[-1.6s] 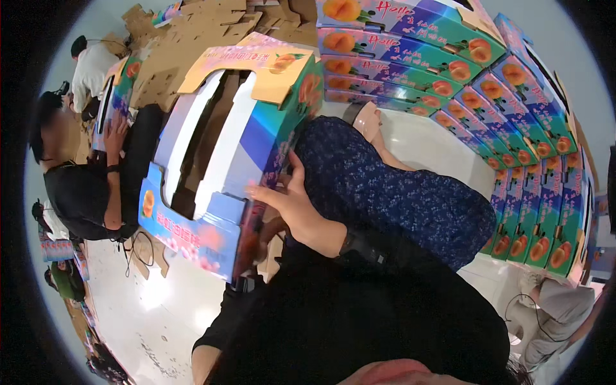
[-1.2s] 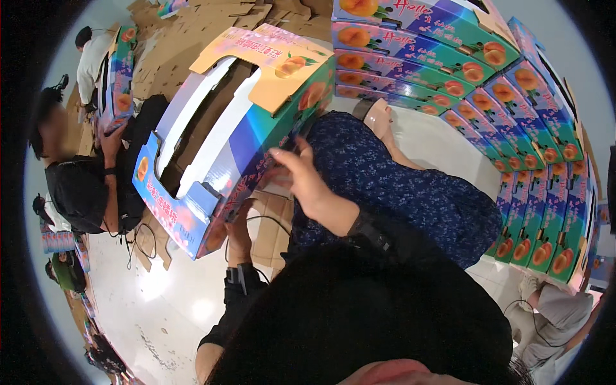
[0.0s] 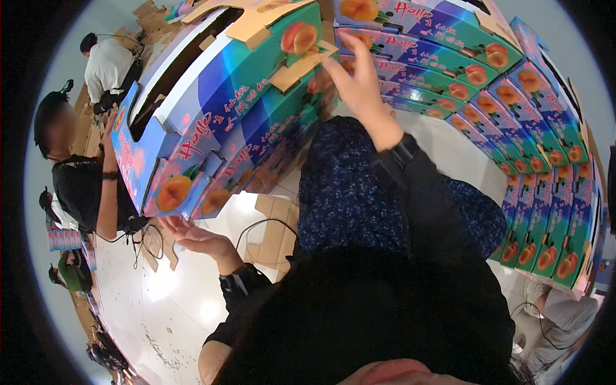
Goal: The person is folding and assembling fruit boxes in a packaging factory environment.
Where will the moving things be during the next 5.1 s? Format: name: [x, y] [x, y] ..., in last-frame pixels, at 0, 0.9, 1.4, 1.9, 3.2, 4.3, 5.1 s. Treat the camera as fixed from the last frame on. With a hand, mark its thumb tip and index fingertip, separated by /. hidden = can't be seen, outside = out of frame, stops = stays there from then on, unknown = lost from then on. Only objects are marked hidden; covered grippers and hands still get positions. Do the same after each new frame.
colorful peach-print fruit box: [214, 96] [221, 92] [222, 81] [221, 76] [221, 67] stops
left hand: [175, 243]/[160, 215] [144, 231]/[147, 198] [159, 199]/[146, 200] [155, 191]/[148, 182] [215, 197]/[149, 208] [468, 4]/outside [471, 51]/[472, 7]
right hand: [323, 61]/[343, 36] [300, 30]/[316, 21] [301, 22]/[314, 9] [297, 12]/[310, 5] [398, 163]/[393, 153] [445, 137]/[443, 133] [437, 144]/[435, 140]

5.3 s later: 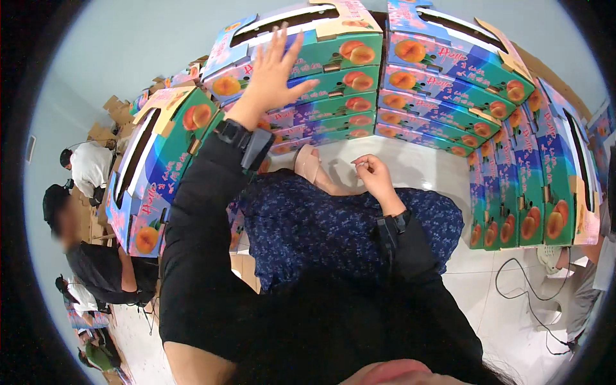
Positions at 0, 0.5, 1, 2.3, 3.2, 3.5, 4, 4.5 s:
left hand: [315, 80]/[301, 34] [275, 68]/[232, 38] [281, 71]/[239, 40] [287, 78]/[243, 44] [284, 79]/[243, 41] [283, 82]/[243, 42] [264, 26]/[255, 36] [268, 31]/[260, 43]
right hand: [358, 166]/[355, 164] [347, 178]/[346, 175] [333, 88]/[337, 77] [313, 28]/[324, 28] [314, 26]/[324, 26] [313, 24]/[323, 25] [315, 24]/[324, 26] [317, 25]/[328, 27]

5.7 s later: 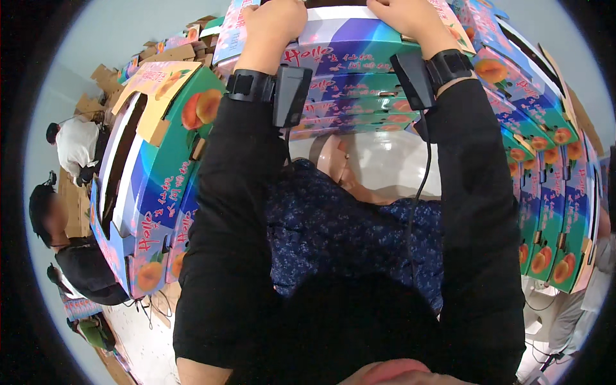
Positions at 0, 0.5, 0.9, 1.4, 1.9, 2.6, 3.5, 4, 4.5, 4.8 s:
colorful peach-print fruit box: [342, 33] [344, 31] [341, 31] [349, 38] [343, 35] [341, 24] [350, 24] [350, 24] [341, 21] [351, 21]
left hand: [297, 5]/[291, 6] outside/[291, 9] outside/[285, 5] [320, 7]/[296, 18] [321, 6]/[293, 17] [310, 4]/[297, 4] outside outside outside outside
right hand: [375, 3]/[386, 8] [373, 2]/[382, 5] outside/[381, 10] [360, 8]/[383, 12] [358, 6]/[382, 13] [359, 1]/outside [360, 6]/outside [368, 11]/outside outside outside

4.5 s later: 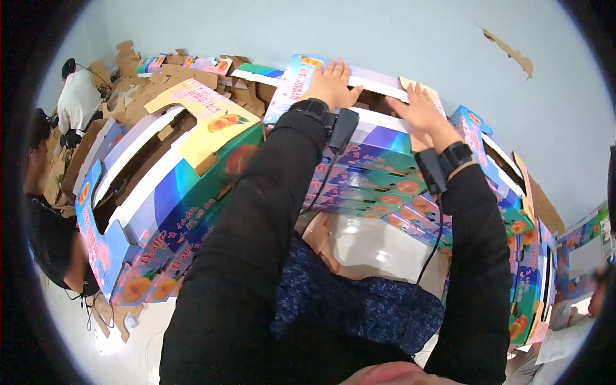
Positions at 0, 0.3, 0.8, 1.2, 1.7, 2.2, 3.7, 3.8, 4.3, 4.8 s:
colorful peach-print fruit box: [361, 117] [367, 119] [365, 117] [363, 135] stops
left hand: [360, 87]/[346, 65] [363, 90]/[348, 68] [367, 82]/[347, 76] [353, 86]/[344, 70] [364, 118]/[350, 53] [135, 262]/[97, 238] [114, 246]/[110, 239] [113, 248]/[110, 240] [113, 251]/[107, 238] [165, 252]/[133, 218]
right hand: [390, 100]/[411, 86] [393, 89]/[405, 83] [386, 86]/[401, 87] [395, 106]/[396, 94] [403, 283]/[403, 269] [375, 262]/[367, 260] [367, 274]/[367, 271] stops

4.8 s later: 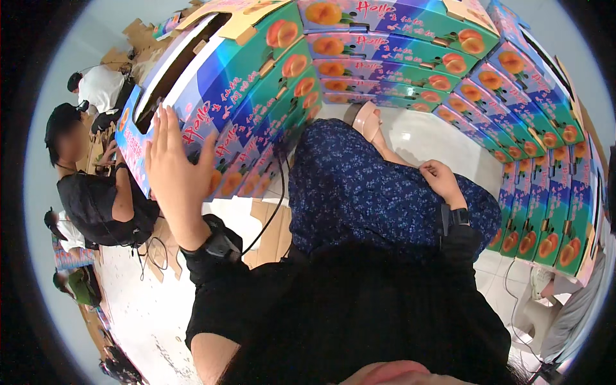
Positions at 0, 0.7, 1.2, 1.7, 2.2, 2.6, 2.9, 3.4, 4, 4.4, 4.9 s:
left hand: [204, 134]/[171, 108] [217, 132]/[168, 105] [205, 117]/[160, 89] [136, 77]/[115, 74] [168, 92]/[157, 86] [176, 94]/[164, 83] [158, 87]/[147, 82] [185, 191]/[149, 213] [229, 179]/[227, 176] [228, 177]/[224, 178] [234, 175]/[231, 176]

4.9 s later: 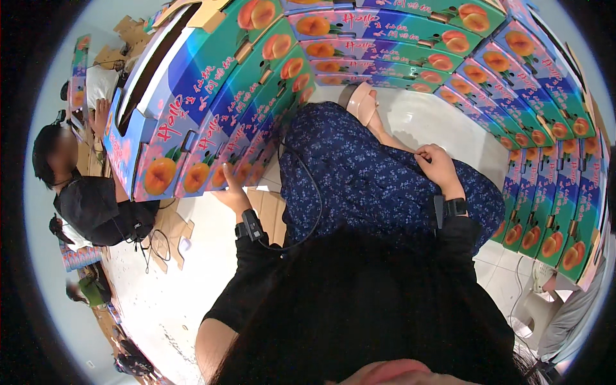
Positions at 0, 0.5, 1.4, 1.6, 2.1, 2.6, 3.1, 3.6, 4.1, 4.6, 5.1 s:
left hand: [225, 165]/[222, 165] [228, 167]/[218, 167] [237, 177]/[225, 175] [274, 179]/[262, 174] [252, 87]/[220, 56] [203, 124]/[148, 115] [212, 120]/[153, 112] [197, 109]/[157, 110] [185, 107]/[160, 114] [193, 105]/[167, 108] [187, 111]/[159, 112]
right hand: [418, 158]/[419, 154] [418, 157]/[419, 153] [416, 158]/[417, 154] [417, 161]/[419, 155] [416, 163]/[418, 157] [417, 162]/[419, 155] [294, 69]/[278, 28] [236, 57]/[212, 21] [236, 62]/[212, 22] [246, 56]/[220, 18] outside

